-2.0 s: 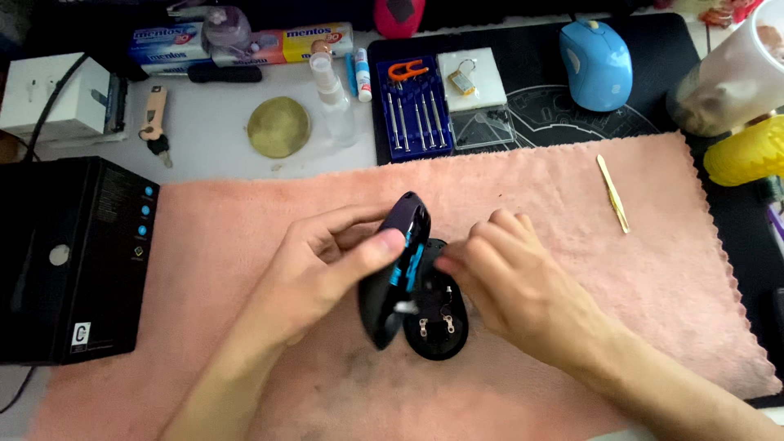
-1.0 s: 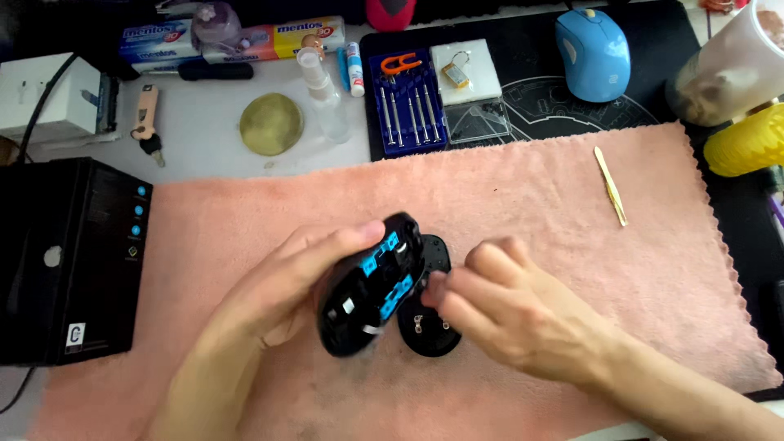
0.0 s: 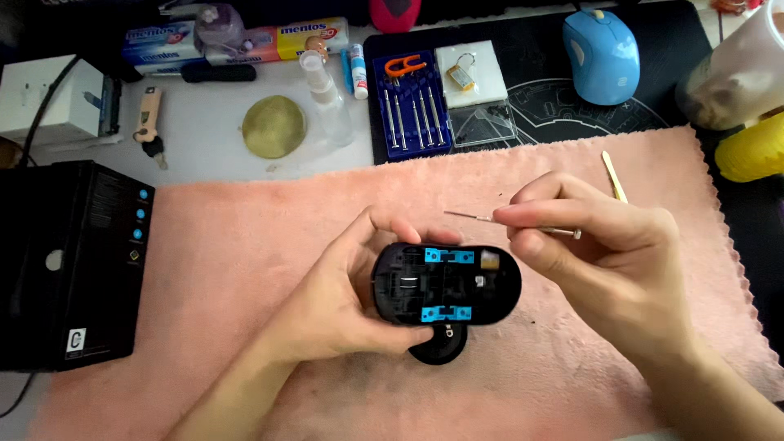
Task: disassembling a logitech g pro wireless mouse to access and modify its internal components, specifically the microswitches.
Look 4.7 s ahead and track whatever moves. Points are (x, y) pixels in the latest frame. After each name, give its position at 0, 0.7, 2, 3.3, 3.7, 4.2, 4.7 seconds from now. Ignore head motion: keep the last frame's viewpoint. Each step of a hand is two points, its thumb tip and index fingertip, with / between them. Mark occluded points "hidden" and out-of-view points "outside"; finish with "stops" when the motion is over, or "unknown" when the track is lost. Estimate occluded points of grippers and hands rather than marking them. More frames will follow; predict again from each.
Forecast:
black mouse top shell with blue inner parts: (446, 284) (456, 278) (459, 285) (462, 279) (462, 261) stops
small metal precision screwdriver: (512, 223) (500, 236) (488, 243) hidden (502, 211) (505, 204) (503, 204)
left hand: (430, 340)/(417, 251) (455, 328)/(417, 255) (456, 333)/(421, 264) (456, 328)/(421, 260) (454, 313)/(419, 248) stops
right hand: (514, 240)/(499, 218) (473, 236)/(485, 234) (465, 246)/(467, 247) (468, 232)/(471, 202) (504, 209)/(510, 172) (490, 212)/(502, 186) (485, 214)/(500, 188)

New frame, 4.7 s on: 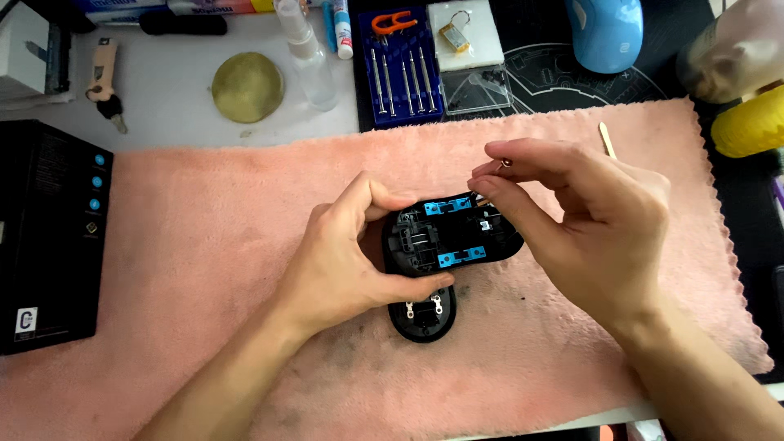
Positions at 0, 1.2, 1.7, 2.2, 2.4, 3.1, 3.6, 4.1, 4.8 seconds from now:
black mouse top shell with blue inner parts: (452, 232) (453, 232) (455, 231) (457, 231) (457, 232) (456, 229) (460, 228) (457, 230) (462, 259)
small metal precision screwdriver: (499, 169) hidden hidden (496, 179) (492, 182) (492, 179) (546, 139) (519, 152) (496, 199)
left hand: (447, 285)/(402, 221) (449, 284)/(405, 220) (447, 282)/(406, 219) (449, 283)/(412, 215) (449, 282)/(411, 217) (450, 281)/(412, 214) (450, 280)/(411, 216) (450, 281)/(416, 212) (449, 311)/(439, 226)
right hand: (478, 180)/(496, 151) (479, 177)/(514, 178) (483, 172)/(510, 175) (502, 173)/(499, 159) (507, 171)/(498, 148) (497, 172)/(497, 149) (571, 129)/(566, 106) (474, 202)/(476, 201) (494, 235)/(499, 232)

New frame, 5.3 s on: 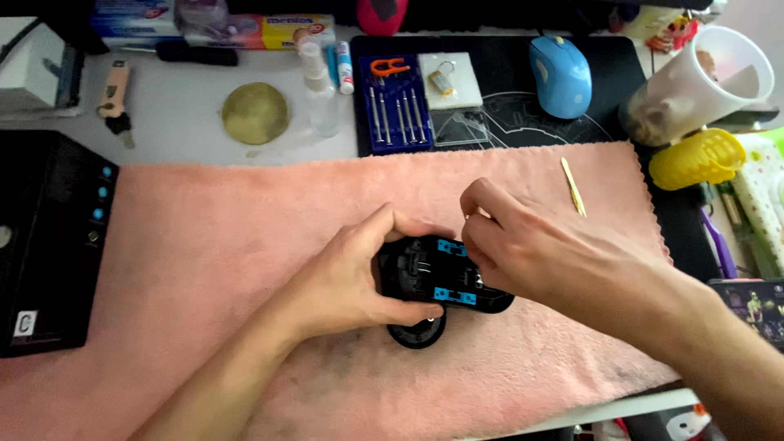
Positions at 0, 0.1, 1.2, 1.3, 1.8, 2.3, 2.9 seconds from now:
black mouse top shell with blue inner parts: (446, 273) (444, 274) (444, 265) (445, 265) (446, 269) (451, 291) (453, 271)
left hand: (435, 316)/(435, 239) (433, 317)/(434, 242) (436, 309)/(424, 231) (437, 310)/(425, 222) (439, 314)/(430, 218) (434, 331)/(440, 218) (444, 315)/(444, 218)
right hand: (477, 251)/(487, 253) (477, 250)/(489, 252) (467, 203)/(464, 199) (461, 240)/(457, 234) (448, 248)/(447, 252) (495, 256)/(479, 269) (469, 157)/(478, 150)

